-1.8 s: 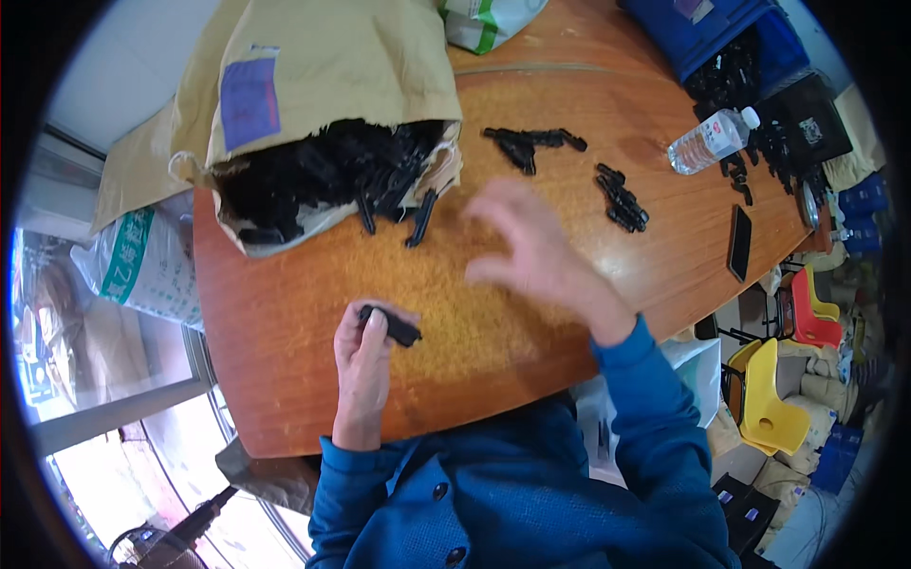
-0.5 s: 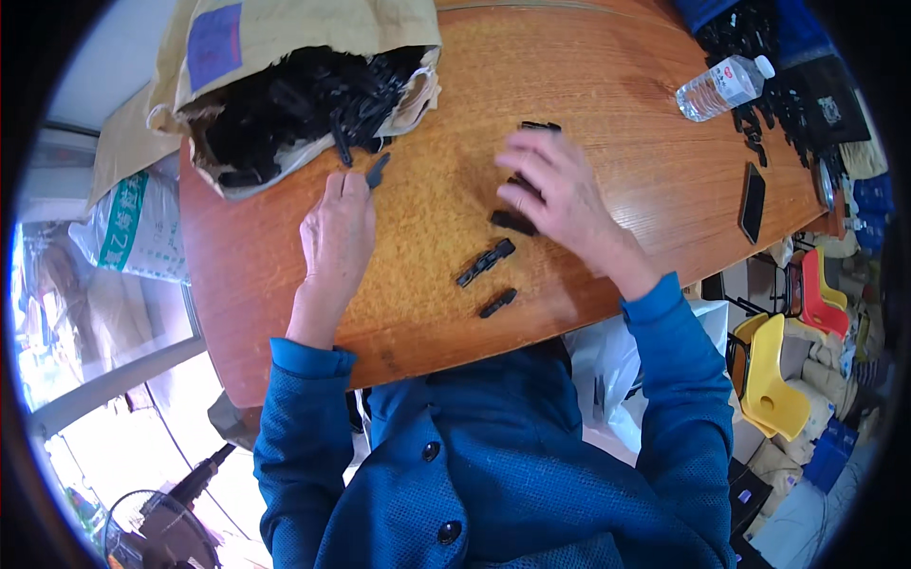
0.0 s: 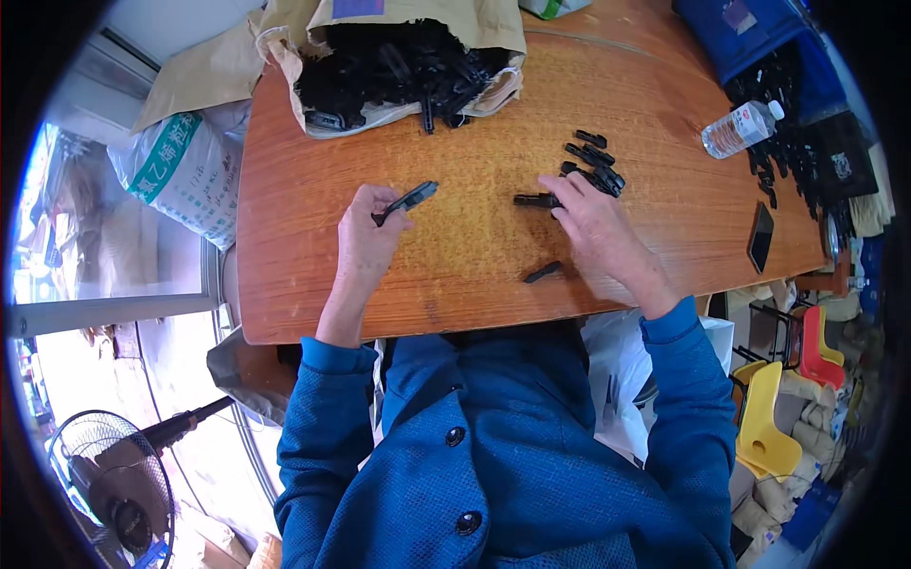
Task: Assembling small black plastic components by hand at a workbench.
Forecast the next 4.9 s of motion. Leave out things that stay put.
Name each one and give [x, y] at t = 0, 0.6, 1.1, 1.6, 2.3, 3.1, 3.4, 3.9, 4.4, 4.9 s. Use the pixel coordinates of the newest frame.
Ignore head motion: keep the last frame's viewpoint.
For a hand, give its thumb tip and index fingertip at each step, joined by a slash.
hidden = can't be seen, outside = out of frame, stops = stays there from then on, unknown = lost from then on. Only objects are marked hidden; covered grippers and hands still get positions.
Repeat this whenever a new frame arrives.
assembled black plastic clip: hidden [417, 287] [427, 284] [437, 301] [379, 294] [325, 254] [310, 242] stops
long black plastic clip body: [407, 202] [412, 235] [419, 221] [430, 221] [391, 248] [351, 216] [339, 206] stops
short black plastic lever: [537, 201] [448, 233] [446, 224] hidden hidden hidden hidden hidden hidden hidden
short black plastic lever: [542, 272] [542, 272] [542, 272] [542, 272] [542, 272] [535, 266] [534, 254] [522, 242] [463, 234] hidden
left hand: [400, 209]/[394, 198] [427, 217]/[424, 215] [419, 218]/[431, 200] [434, 229]/[436, 206] [372, 237]/[379, 222] [379, 164]/[372, 142] [431, 115]/[408, 99] [418, 118]/[395, 108] [450, 238]/[445, 199] [455, 241]/[450, 220]
right hand: [561, 215]/[546, 188] [464, 243]/[469, 237] [458, 237]/[465, 230] [452, 235]/[457, 229] [386, 270]/[403, 244] [551, 276]/[546, 248] [559, 259]/[552, 238] [546, 232]/[526, 223] [474, 240]/[468, 228] [465, 246]/[473, 241]

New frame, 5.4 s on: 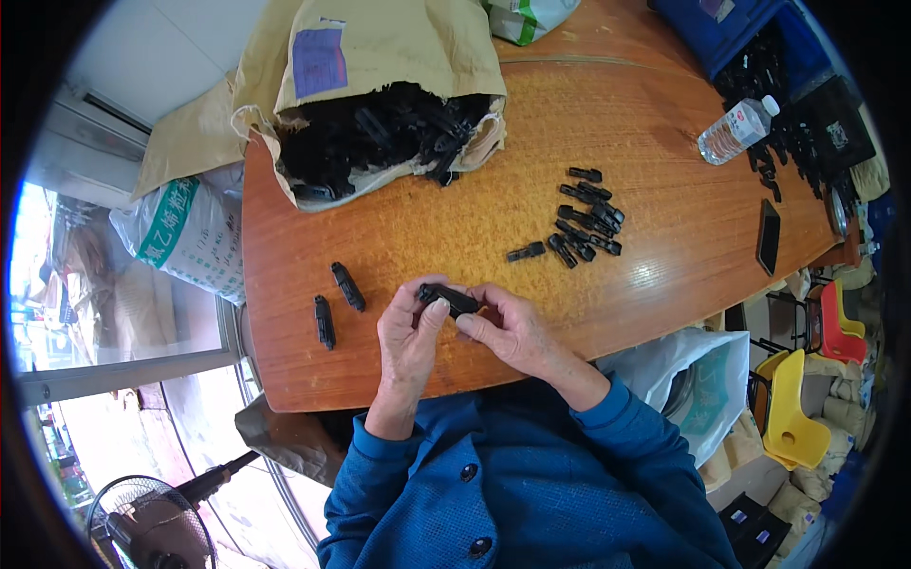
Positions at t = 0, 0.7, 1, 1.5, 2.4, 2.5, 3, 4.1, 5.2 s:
long black plastic clip body: [448, 299] [413, 181] [415, 227] [425, 337] [463, 358] [463, 353] hidden [399, 135] [409, 325]
short black plastic lever: [525, 252] [509, 250] [501, 265] [483, 301] hidden hidden hidden hidden hidden
long black plastic clip body: hidden hidden hidden [461, 293] [447, 304] [444, 298] [438, 296] [426, 83] [419, 290]
left hand: [445, 303]/[443, 280] [432, 165]/[420, 164] [432, 170]/[423, 164] [439, 305]/[450, 284] [455, 312]/[452, 293] [452, 307]/[450, 289] [428, 294]/[431, 277] [391, 69]/[418, 63] [381, 271]/[417, 255]
right hand: [458, 322]/[464, 307] [529, 250]/[519, 223] [526, 248]/[515, 224] [493, 314]/[491, 306] [468, 318]/[469, 308] [465, 317]/[466, 306] [438, 318]/[449, 302] [529, 168]/[529, 140] [525, 278]/[517, 256]

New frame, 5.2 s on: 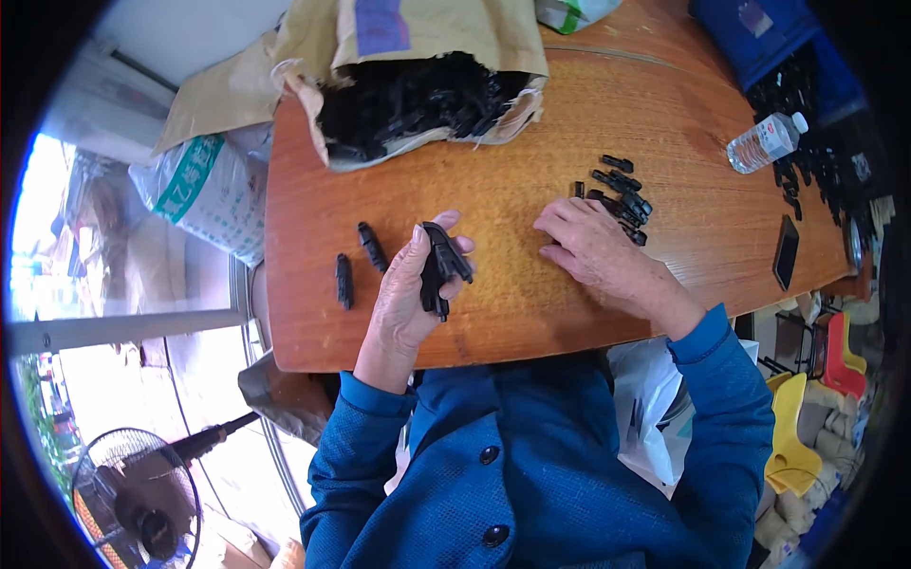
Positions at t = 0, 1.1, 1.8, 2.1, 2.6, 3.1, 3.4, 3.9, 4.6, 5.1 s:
long black plastic clip body: [433, 289] [376, 315] stops
long black plastic clip body: [448, 252] [412, 301] stops
short black plastic lever: hidden hidden [546, 253] [539, 237] [513, 262] hidden hidden hidden hidden hidden
long black plastic clip body: hidden hidden hidden [436, 170] [501, 242] [503, 263] [484, 263] [483, 259] [456, 253] [436, 250]
long black plastic clip body: hidden hidden hidden [406, 170] [406, 170] [406, 170] [406, 170] [406, 170] [404, 153] [481, 231]
short black plastic lever: hidden hidden hidden hidden [580, 242] [580, 242] [580, 242] [580, 242] [578, 236] [534, 249]
left hand: [414, 228]/[450, 217] [369, 181]/[367, 166] [395, 140]/[391, 126] [442, 194]/[430, 169] [508, 281]/[498, 243] [514, 276]/[504, 251] [496, 264]/[494, 252] [481, 253]/[487, 239] [422, 167]/[406, 172] [469, 227]/[471, 210]
right hand: [553, 253]/[546, 230] [585, 229]/[570, 218] [558, 257]/[559, 245] [541, 250]/[543, 237] [518, 273]/[525, 265] [513, 280]/[523, 274] [508, 281]/[513, 271] [486, 285]/[499, 264] [573, 243]/[581, 213] [553, 264]/[554, 242]

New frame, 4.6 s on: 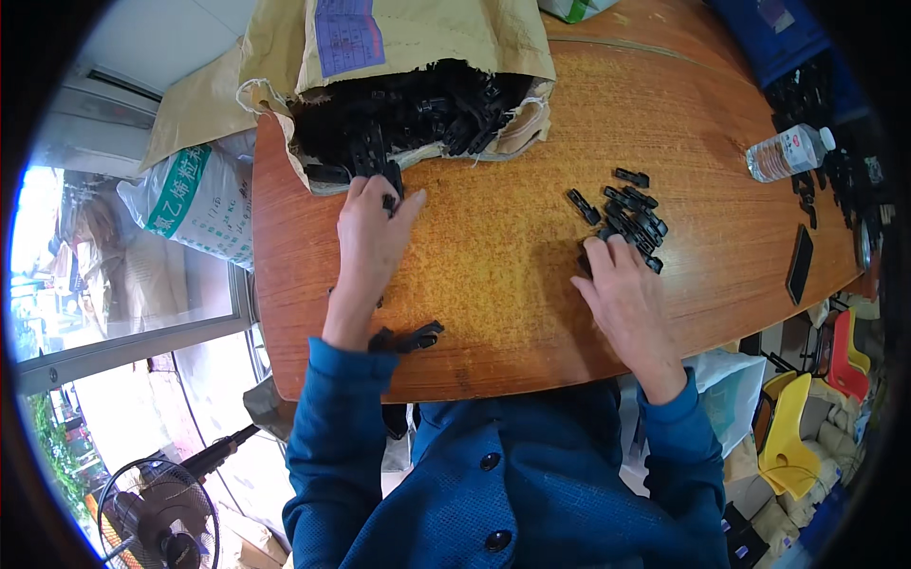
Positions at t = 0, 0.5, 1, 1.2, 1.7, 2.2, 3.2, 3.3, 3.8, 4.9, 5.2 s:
long black plastic clip body: [455, 292] [432, 288] [479, 329] [469, 366] hidden hidden [416, 281] stops
long black plastic clip body: [393, 185] [481, 286] [520, 399] [542, 375] [507, 334] [486, 314] [461, 320] stops
short black plastic lever: [587, 263] [539, 287] [536, 354] hidden hidden hidden hidden hidden hidden hidden hidden
long black plastic clip body: hidden hidden hidden hidden hidden hidden [387, 181] [392, 192] [493, 285] [506, 300] [497, 294]
short black plastic lever: hidden hidden hidden hidden hidden hidden [549, 268] [541, 270] [529, 326] hidden hidden
left hand: [414, 196]/[397, 202] [467, 275]/[470, 251] [511, 369]/[528, 342] [528, 350]/[531, 327] [502, 319]/[498, 294] [483, 309]/[484, 292] [379, 206]/[374, 199] [376, 217]/[376, 209] [486, 352]/[495, 302] [512, 333]/[512, 295] [501, 322]/[507, 288]
right hand: [581, 280]/[591, 249] [558, 317]/[560, 296] [546, 387]/[548, 382] [554, 367]/[562, 363] [523, 336]/[540, 316] [482, 327]/[497, 315] [561, 281]/[570, 273] [553, 284]/[562, 275] [544, 339]/[553, 329] [541, 339]/[549, 344] [529, 334]/[535, 335]

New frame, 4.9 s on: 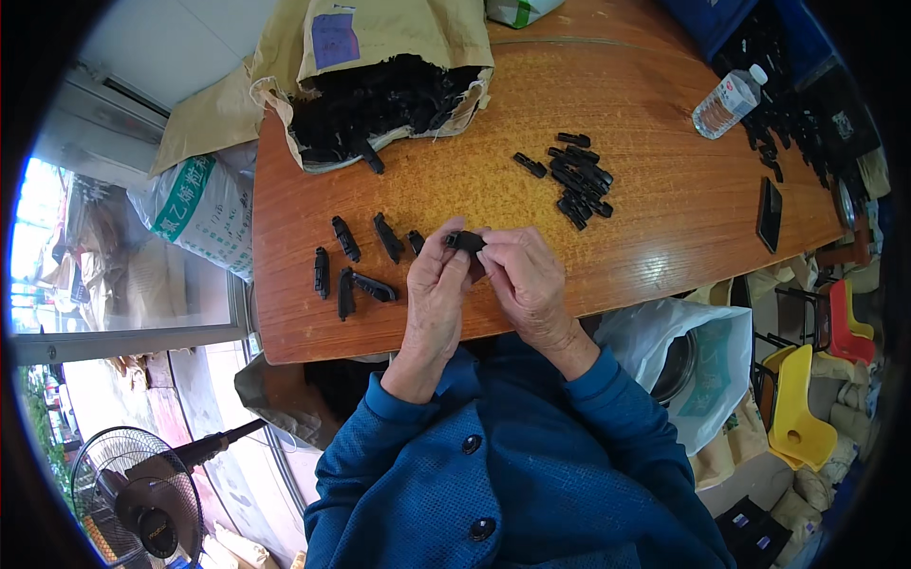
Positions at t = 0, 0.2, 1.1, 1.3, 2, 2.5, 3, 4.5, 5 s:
long black plastic clip body: [464, 242] [455, 238] [443, 238] [465, 258] [497, 304] stops
long black plastic clip body: [370, 156] [370, 156] [370, 156] [370, 156] [392, 174] [454, 193] [458, 221] [469, 253] [469, 253]
short black plastic lever: [530, 165] [530, 165] [530, 165] [530, 165] [482, 171] [468, 208] hidden hidden hidden
short black plastic lever: hidden hidden hidden hidden hidden hidden hidden [581, 201] [466, 194]
left hand: [462, 251]/[461, 221] [452, 243]/[457, 217] [430, 225]/[433, 212] [421, 221]/[412, 201] [399, 183]/[381, 165] [467, 223]/[445, 188] [470, 223]/[461, 210] [317, 156]/[321, 143] [383, 170]/[386, 165]
right hand: [488, 253]/[492, 250] [479, 254]/[480, 247] [439, 254]/[455, 243] [474, 258]/[484, 229] [482, 176]/[482, 163] [477, 220]/[483, 214] [481, 240]/[489, 234] [585, 211]/[586, 196] [488, 195]/[469, 187]

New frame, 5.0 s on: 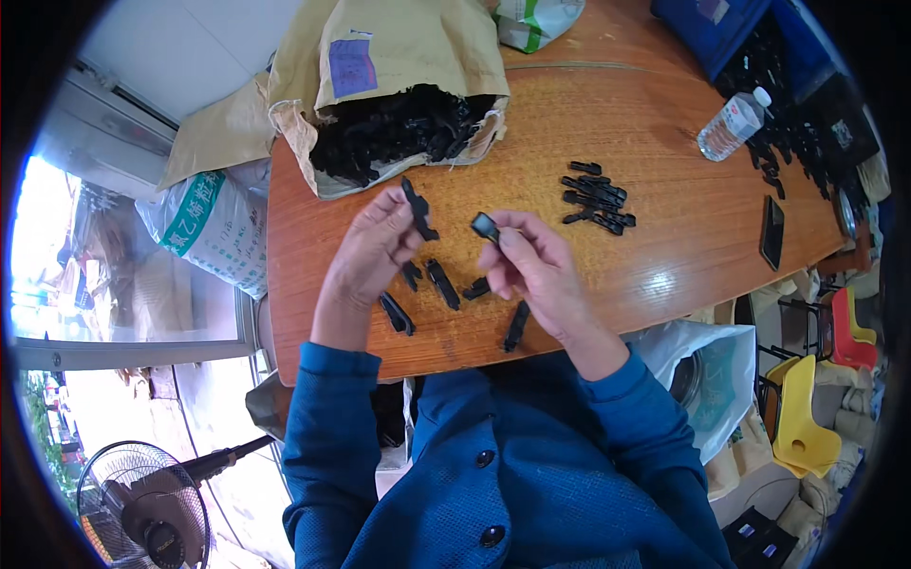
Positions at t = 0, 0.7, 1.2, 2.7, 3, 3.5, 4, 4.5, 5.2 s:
long black plastic clip body: [515, 327] [515, 327] [515, 327] [515, 327] [515, 327] [515, 327] [491, 325] hidden hidden
long black plastic clip body: [419, 209] [486, 287] [493, 249] [460, 245] [468, 255] [438, 296] [365, 271] hidden hidden
short black plastic lever: [488, 229] [500, 285] hidden hidden hidden hidden hidden hidden hidden
left hand: [406, 203]/[408, 198] [480, 260]/[492, 263] [470, 250]/[489, 246] [447, 245]/[455, 227] [457, 261]/[464, 240] [409, 283]/[437, 267] [359, 271]/[350, 259] [336, 324]/[332, 313] [323, 323]/[324, 318]
right hand: [510, 231]/[491, 222] [507, 296]/[501, 274] [517, 259]/[516, 250] [463, 264]/[468, 250] [472, 281]/[473, 260] [520, 357]/[533, 275] [485, 349]/[461, 274] [393, 370]/[349, 328] [408, 365]/[390, 335]

